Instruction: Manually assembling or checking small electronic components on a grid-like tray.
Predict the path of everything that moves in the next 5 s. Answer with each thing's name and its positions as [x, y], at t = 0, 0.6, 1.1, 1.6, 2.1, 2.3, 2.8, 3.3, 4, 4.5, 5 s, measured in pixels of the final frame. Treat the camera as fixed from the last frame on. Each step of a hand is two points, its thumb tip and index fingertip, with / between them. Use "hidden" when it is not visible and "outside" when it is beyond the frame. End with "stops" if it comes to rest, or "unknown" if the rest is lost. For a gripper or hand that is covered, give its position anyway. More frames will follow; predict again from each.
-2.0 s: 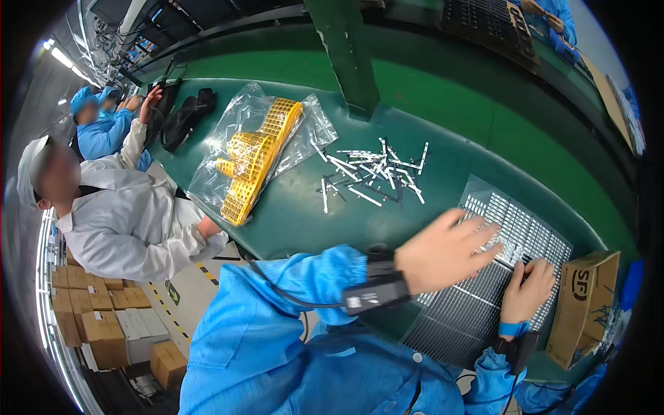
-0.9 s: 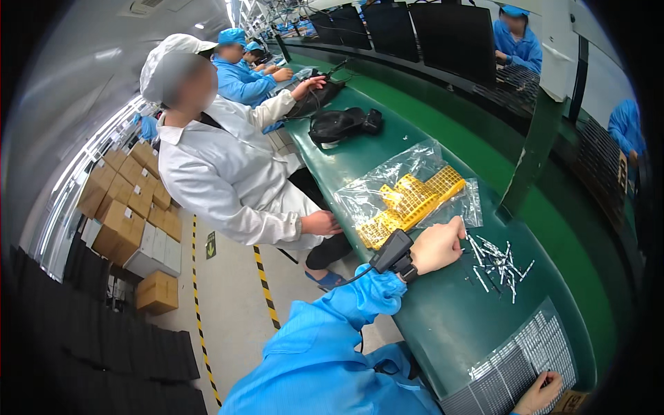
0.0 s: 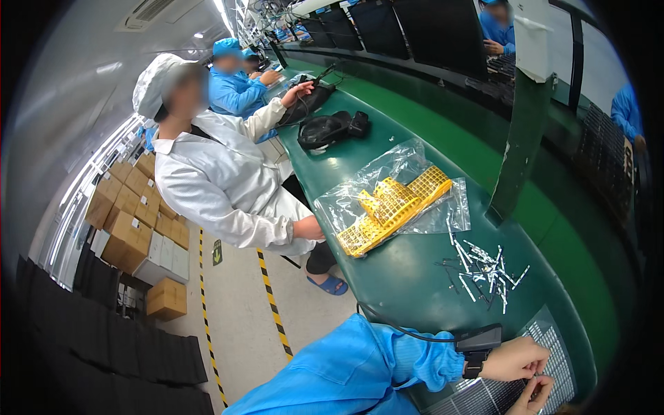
thin white and black strip: [539, 375] [528, 382] [523, 387] [523, 389] [532, 391] [523, 394] [517, 403] [523, 394] [513, 396] [514, 361] [517, 369]
left hand: [530, 374]/[535, 367] [517, 380]/[516, 377] [517, 383]/[517, 381] [514, 390]/[521, 384] [523, 385]/[528, 380] [515, 391]/[523, 386] [508, 398]/[516, 396] [517, 389]/[520, 388] [500, 399]/[503, 396] [478, 339]/[480, 336] [462, 276]/[464, 272]
right hand: [532, 377]/[535, 377] [529, 384]/[527, 386] [526, 389]/[525, 388] [528, 389]/[525, 390] [537, 394]/[535, 398] [526, 401]/[530, 398] [514, 408]/[520, 406] [518, 400]/[523, 399] [511, 400]/[516, 397] [511, 370]/[516, 364] [516, 385]/[519, 381]

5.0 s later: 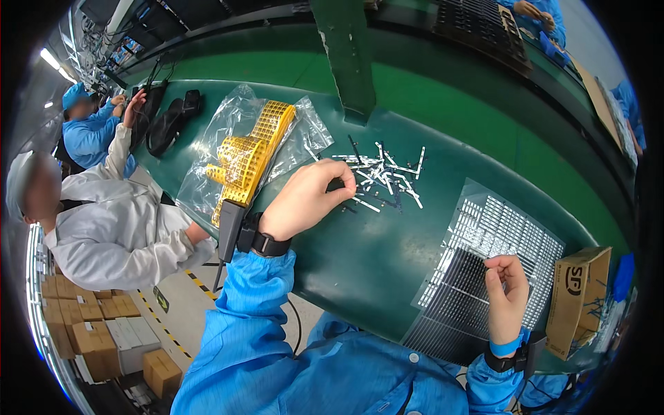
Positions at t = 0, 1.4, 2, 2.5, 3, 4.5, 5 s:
thin white and black strip: [477, 255] [469, 293] [468, 293] [474, 298] [460, 304] [461, 347] [458, 367]
pile of white and black strips: [380, 174] [380, 174] [383, 176] [410, 194] [385, 205] stops
left hand: [352, 195]/[351, 190] [320, 181]/[295, 151] [378, 190]/[352, 144] [416, 212]/[429, 171] [435, 274]/[452, 251] [448, 348]/[460, 339] [448, 363]/[456, 357]
right hand: [487, 272]/[488, 266] [490, 293]/[491, 300] [488, 295]/[490, 301] [493, 299]/[494, 307] [480, 307]/[485, 309] [469, 347]/[478, 341] [489, 344]/[496, 339]

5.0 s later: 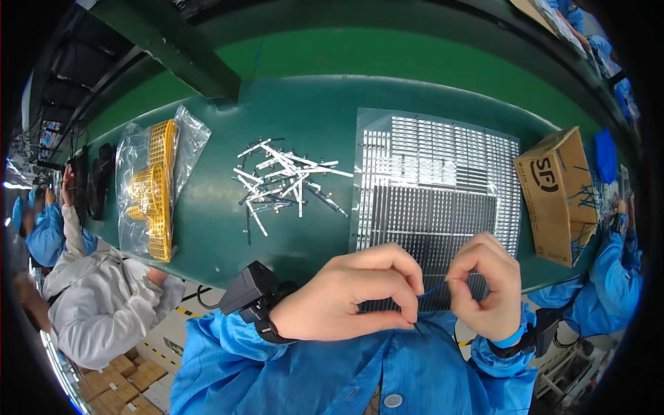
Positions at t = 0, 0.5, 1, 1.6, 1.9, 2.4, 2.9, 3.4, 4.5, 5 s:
thin white and black strip: [417, 328] [373, 289] [381, 279] [416, 258] [433, 225] [440, 211] [437, 204] [437, 204] [437, 202] [442, 199]
blue backing film: [433, 289] [594, 206] hidden hidden hidden hidden hidden hidden hidden hidden
left hand: [403, 326]/[407, 318] [370, 295]/[367, 282] [380, 270]/[383, 260] [400, 265]/[405, 233] [399, 217]/[409, 189] [385, 198]/[403, 194] [383, 206]/[406, 200] [387, 204]/[409, 198] [388, 204]/[408, 199] [395, 217]/[399, 204]
right hand: [454, 285]/[458, 279] [598, 207]/[601, 203] [614, 199]/[618, 195] [425, 265]/[432, 255] [453, 238]/[457, 234] [459, 207]/[464, 213] [458, 211]/[463, 215] [456, 214]/[461, 214] [453, 217]/[458, 212] [457, 212]/[463, 216]

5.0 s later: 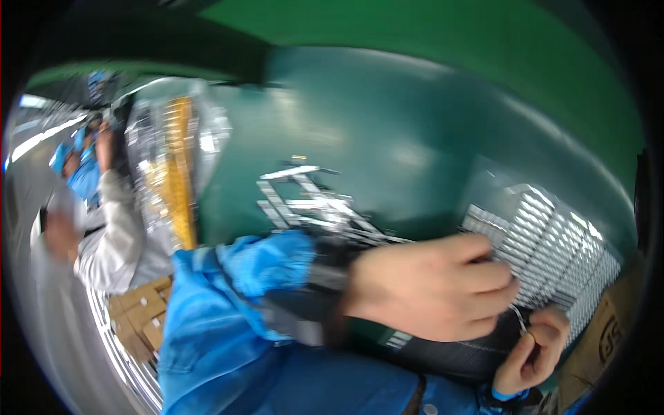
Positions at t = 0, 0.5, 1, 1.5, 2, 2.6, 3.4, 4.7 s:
thin white and black strip: [518, 315] [512, 320] [509, 320] [509, 318] [509, 313] [508, 314] [509, 296] hidden
left hand: [458, 317]/[471, 302] [462, 318]/[472, 302] [463, 301]/[476, 299] [468, 303]/[480, 300] [465, 304]/[479, 302] [466, 306]/[481, 306] [448, 293]/[501, 296] [311, 255]/[301, 244]
right hand: [522, 332]/[524, 335] [527, 335]/[529, 336] [519, 334]/[524, 336] [515, 333]/[523, 333] [512, 331]/[523, 328] [513, 329]/[522, 327] [512, 295]/[522, 306] [492, 305]/[542, 268]

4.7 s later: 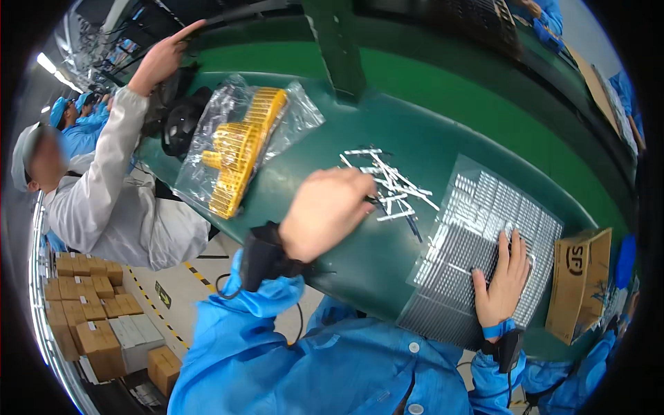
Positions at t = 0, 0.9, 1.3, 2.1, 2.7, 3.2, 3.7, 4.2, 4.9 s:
left hand: [370, 209]/[369, 197] [201, 33]/[208, 26] [150, 50]/[150, 35] [116, 80]/[108, 65] unknown

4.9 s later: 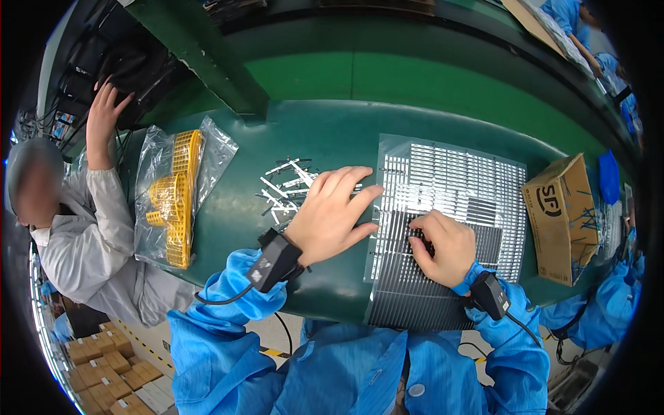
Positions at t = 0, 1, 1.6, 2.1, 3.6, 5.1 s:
thin white and black strip: hidden hidden [387, 192] [420, 204] [418, 200] [433, 203]
left hand: [368, 221]/[376, 193] [316, 199]/[315, 193] [385, 186]/[381, 165] [417, 199]/[416, 187] [403, 195]/[403, 190] [423, 208]/[428, 194]
right hand: [415, 241]/[416, 230] [415, 241]/[416, 229] [423, 234]/[423, 219] [429, 218]/[433, 209] [420, 203]/[423, 200] [440, 211]/[441, 208]

